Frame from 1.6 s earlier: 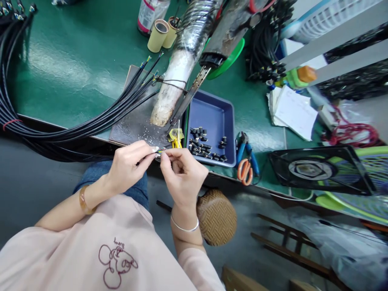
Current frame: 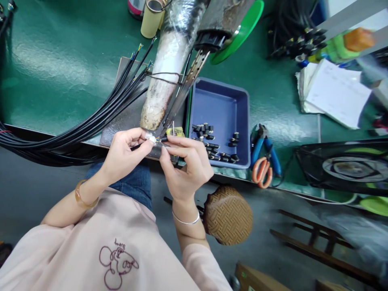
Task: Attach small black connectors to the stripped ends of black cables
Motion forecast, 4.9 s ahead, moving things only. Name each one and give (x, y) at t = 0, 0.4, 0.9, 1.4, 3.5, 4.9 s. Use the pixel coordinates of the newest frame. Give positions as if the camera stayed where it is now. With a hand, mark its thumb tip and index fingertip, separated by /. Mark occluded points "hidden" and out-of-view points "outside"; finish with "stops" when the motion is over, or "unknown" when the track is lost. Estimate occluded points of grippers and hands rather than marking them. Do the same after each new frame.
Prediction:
black cable with stripped end: (136, 147) (135, 148) (135, 151) (137, 146) (122, 144) (129, 152)
small black connector: (164, 140) (162, 142) (162, 145) (164, 142) (143, 140) (170, 151)
left hand: (156, 143)/(151, 148) (155, 144)/(150, 150) (156, 148)/(151, 155) (162, 146)/(157, 148) (136, 143)/(140, 142) (158, 156)/(146, 155)

